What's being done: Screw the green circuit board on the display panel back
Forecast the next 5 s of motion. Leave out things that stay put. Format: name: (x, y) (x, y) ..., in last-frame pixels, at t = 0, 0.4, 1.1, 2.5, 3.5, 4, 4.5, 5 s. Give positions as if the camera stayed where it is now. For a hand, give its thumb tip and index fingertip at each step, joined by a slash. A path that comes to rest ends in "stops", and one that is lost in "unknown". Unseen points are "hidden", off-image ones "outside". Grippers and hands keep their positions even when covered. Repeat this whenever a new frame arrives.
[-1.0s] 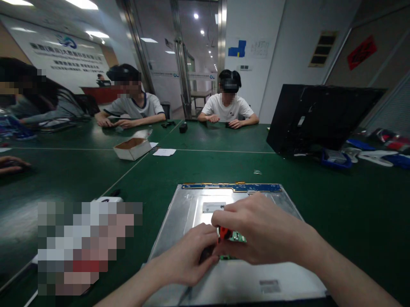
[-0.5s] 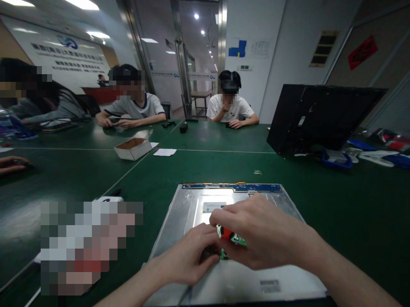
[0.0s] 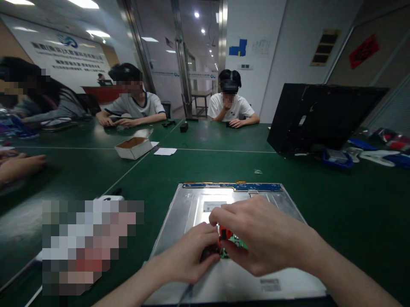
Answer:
orange and black screwdriver: (224, 235) (224, 234) (222, 233) (223, 236) (236, 225) (263, 192) (265, 200) (269, 198)
right hand: (226, 245)/(221, 235) (220, 242)/(220, 235) (225, 241)/(218, 233) (223, 243)/(218, 235) (232, 231)/(231, 223) (267, 195)/(272, 190) (268, 202)/(265, 202) (270, 198)/(266, 198)

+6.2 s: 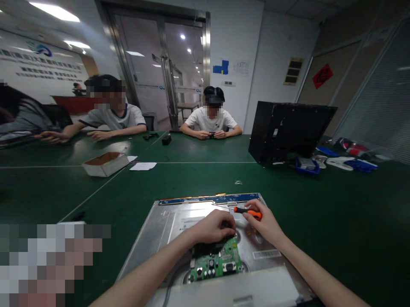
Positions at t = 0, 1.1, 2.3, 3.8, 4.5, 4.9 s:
right hand: (244, 213)/(245, 209) (242, 215)/(240, 209) (235, 218)/(232, 210) (240, 211)/(237, 207) stops

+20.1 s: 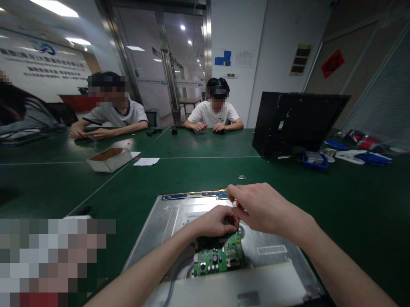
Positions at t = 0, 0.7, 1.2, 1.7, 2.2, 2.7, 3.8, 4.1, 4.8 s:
right hand: (237, 207)/(234, 203) (233, 199)/(241, 199) (240, 212)/(238, 208) (240, 212)/(236, 206) (239, 209)/(238, 207) (239, 209)/(239, 206) (235, 210)/(240, 203) (239, 208)/(240, 202) (233, 208)/(237, 204)

